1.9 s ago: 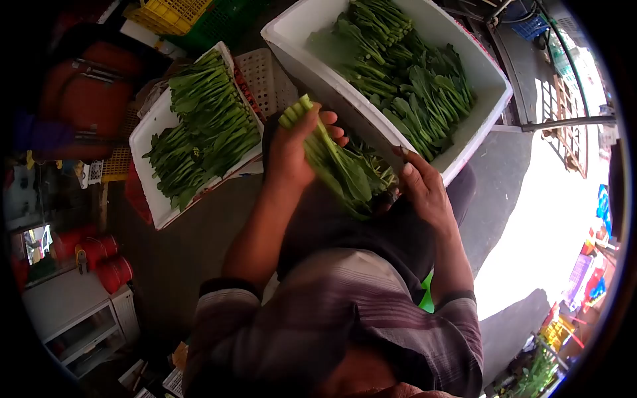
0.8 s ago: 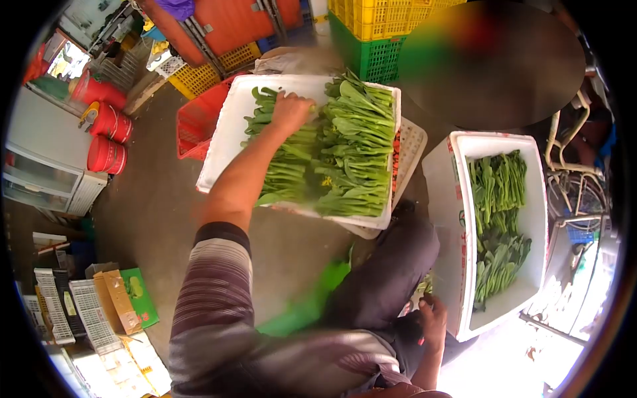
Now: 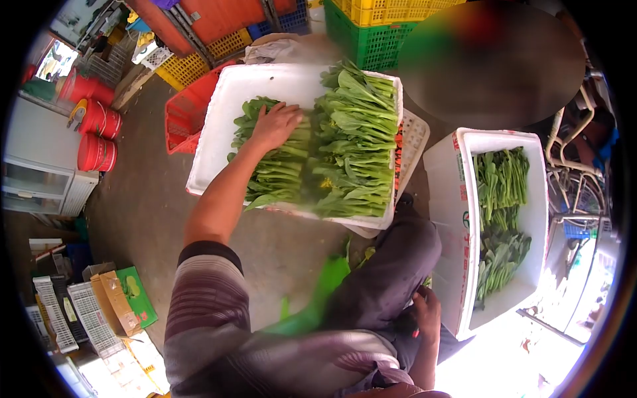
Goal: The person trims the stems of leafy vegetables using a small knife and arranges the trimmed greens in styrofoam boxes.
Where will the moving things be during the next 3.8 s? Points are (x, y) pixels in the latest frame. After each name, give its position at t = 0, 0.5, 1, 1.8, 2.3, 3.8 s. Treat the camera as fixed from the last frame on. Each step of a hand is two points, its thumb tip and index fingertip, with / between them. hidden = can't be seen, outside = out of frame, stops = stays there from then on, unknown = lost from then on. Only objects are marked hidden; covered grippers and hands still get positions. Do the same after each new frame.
small knife with red-tipped handle: (418, 316) (422, 323) hidden hidden hidden (456, 343)
bunch of leafy greens: hidden hidden hidden (509, 205) (491, 276) (441, 336)
left hand: (299, 118)/(299, 112) (300, 112)/(293, 96) (490, 182)/(485, 176) (508, 215)/(511, 210) (515, 259)/(511, 259) (443, 331)/(452, 327)
right hand: (415, 295)/(417, 289) (425, 301)/(422, 296) (419, 307)/(419, 301) (414, 298)/(410, 286) (448, 342)/(439, 329) (452, 350)/(463, 333)

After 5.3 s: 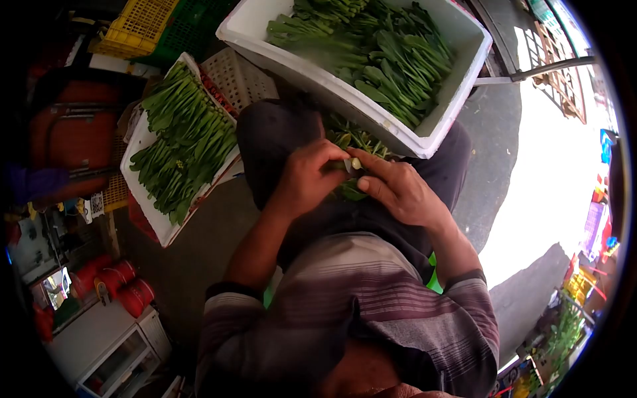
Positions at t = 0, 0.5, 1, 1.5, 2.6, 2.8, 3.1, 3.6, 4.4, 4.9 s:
small knife with red-tipped handle: (350, 167) (363, 166) (369, 169) (368, 158) (305, 56) (308, 50) (304, 54) (298, 61) (383, 33) (367, 48)
bunch of leafy greens: (346, 177) (350, 174) (311, 140) (296, 116) (288, 102) (288, 102) (288, 103) (290, 99) (290, 106) (295, 111)
left hand: (342, 171)/(345, 161) (350, 176)/(345, 158) (288, 105)/(292, 92) (274, 79)/(283, 82) (286, 76)/(289, 78) (285, 76)/(289, 79) (286, 76)/(289, 78) (286, 73)/(289, 78) (288, 74)/(290, 80) (291, 76)/(295, 79)
right hand: (362, 181)/(354, 149) (365, 175)/(358, 153) (361, 177)/(374, 171) (359, 169)/(373, 172) (308, 62)/(303, 52) (309, 56)/(306, 48) (307, 57)/(308, 49) (301, 62)/(304, 56) (343, 27)/(344, 24) (371, 51)/(375, 48)

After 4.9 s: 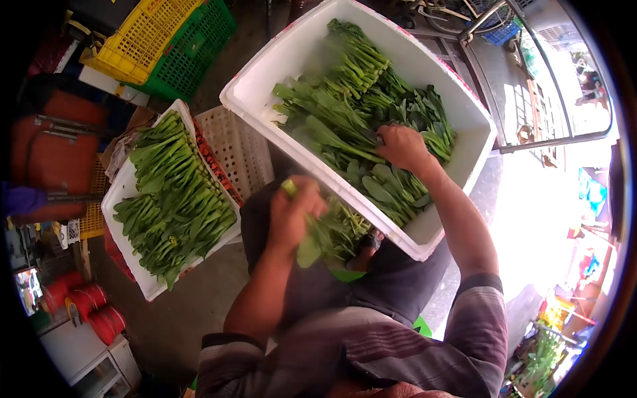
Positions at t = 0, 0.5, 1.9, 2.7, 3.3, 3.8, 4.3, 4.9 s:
small knife with red-tipped handle: (378, 139) (413, 152) (396, 278) (378, 291) (383, 281) (385, 281) (411, 266) (448, 239)
bunch of leafy greens: (311, 227) (318, 238) (352, 283) (360, 289) (354, 288) (331, 292) (319, 288) (336, 291)
left hand: (309, 187)/(312, 188) (326, 197)/(325, 201) (366, 271)/(366, 260) (366, 283)/(370, 268) (363, 283)/(363, 270) (340, 269)/(347, 263) (328, 262)/(329, 259) (354, 274)/(356, 262)
right hand: (383, 145)/(386, 139) (398, 168)/(409, 158) (395, 294)/(398, 266) (385, 302)/(385, 272) (388, 288)/(380, 267) (381, 292)/(393, 287) (386, 144)/(389, 138) (430, 210)/(423, 199)

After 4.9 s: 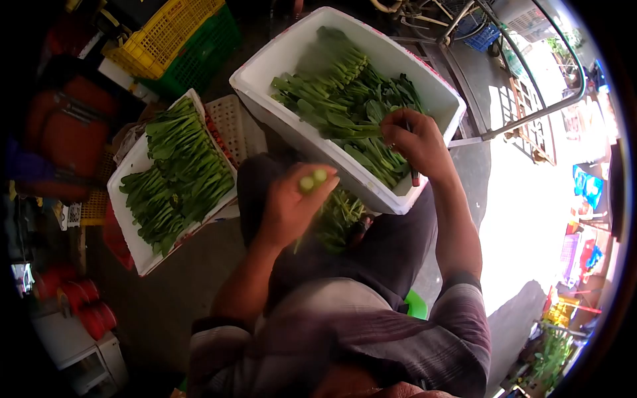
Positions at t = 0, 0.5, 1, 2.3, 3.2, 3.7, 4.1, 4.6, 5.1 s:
small knife with red-tipped handle: (412, 159) (397, 197) (372, 207) (369, 210) (372, 207) (370, 206) (345, 217) (386, 146) (350, 122)
bunch of leafy greens: (315, 204) (357, 210) (352, 216) (348, 220) (349, 219) (330, 204) (322, 202) (286, 193) (286, 194)
left hand: (330, 185)/(331, 175) (371, 200)/(371, 187) (355, 208)/(363, 192) (351, 210)/(359, 197) (350, 210)/(356, 198) (324, 166)/(331, 165) (315, 163)/(325, 163) (285, 157)/(288, 170) (294, 172)/(295, 174)
right hand: (388, 131)/(384, 128) (400, 192)/(392, 180) (376, 219)/(378, 190) (374, 221)/(372, 191) (375, 214)/(367, 194) (361, 215)/(365, 195) (333, 226)/(340, 197) (377, 149)/(382, 153) (351, 127)/(356, 123)

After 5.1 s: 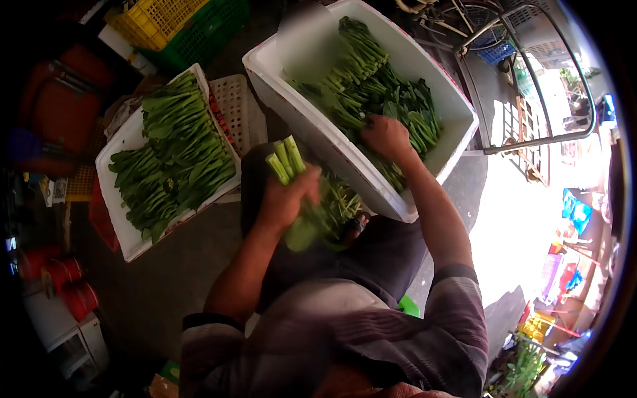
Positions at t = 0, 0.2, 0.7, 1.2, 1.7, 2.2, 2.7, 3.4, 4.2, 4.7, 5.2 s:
small knife with red-tipped handle: (366, 121) (403, 132) (432, 196) (407, 216) (393, 217) (394, 213) (390, 212) (360, 221) (406, 146) (434, 183) (410, 207)
bunch of leafy greens: (301, 194) (308, 195) (389, 222) (382, 228) (381, 230) (373, 229) (352, 211) (343, 213) (312, 196) (384, 198) (374, 214)
left hand: (313, 172)/(312, 174) (319, 174)/(320, 174) (379, 209)/(384, 191) (357, 213)/(371, 198) (356, 216)/(368, 202) (357, 220)/(359, 209) (350, 185)/(355, 184) (353, 202)/(354, 189) (324, 184)/(317, 181) (375, 187)/(378, 166) (366, 207)/(361, 195)
right hand: (368, 127)/(371, 123) (387, 130)/(389, 126) (406, 205)/(403, 194) (410, 227)/(403, 195) (401, 225)/(396, 204) (402, 221)/(391, 201) (370, 220)/(375, 209) (345, 227)/(344, 217) (375, 126)/(375, 128) (416, 171)/(410, 170) (413, 214)/(403, 189)

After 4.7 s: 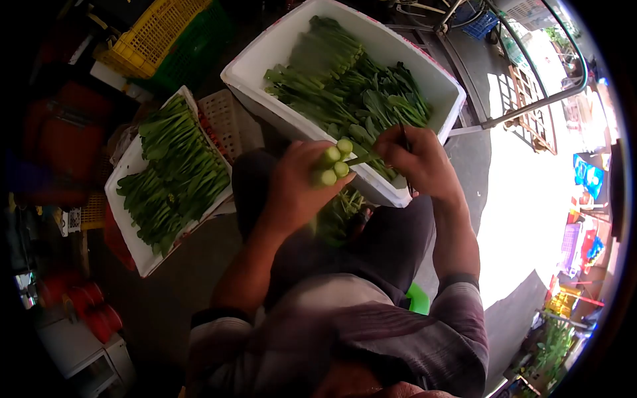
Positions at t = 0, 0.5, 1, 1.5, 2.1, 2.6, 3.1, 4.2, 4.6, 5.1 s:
small knife with red-tipped handle: (407, 159) (382, 186) (374, 200) (364, 208) (350, 209) (339, 217) (354, 224) (174, 151) (177, 159) (177, 163)
bunch of leafy greens: (333, 177) (342, 198) (183, 189) (177, 169) (166, 169) (166, 169) (166, 169) (156, 174) (154, 181) (154, 180)
left hand: (344, 172)/(340, 150) (346, 195)/(337, 183) (214, 185)/(198, 167) (201, 157)/(178, 140) (198, 160)/(183, 147) (196, 162)/(181, 149) (214, 171)/(197, 158) (164, 191)/(152, 190) (164, 184)/(156, 181) (140, 194)/(142, 195)
right hand: (384, 149)/(380, 150) (383, 193)/(374, 170) (361, 187)/(360, 169) (339, 198)/(342, 188) (330, 201)/(333, 191) (315, 208)/(317, 198) (333, 216)/(334, 209) (176, 158)/(171, 148) (177, 165)/(174, 156) (180, 169)/(175, 159)

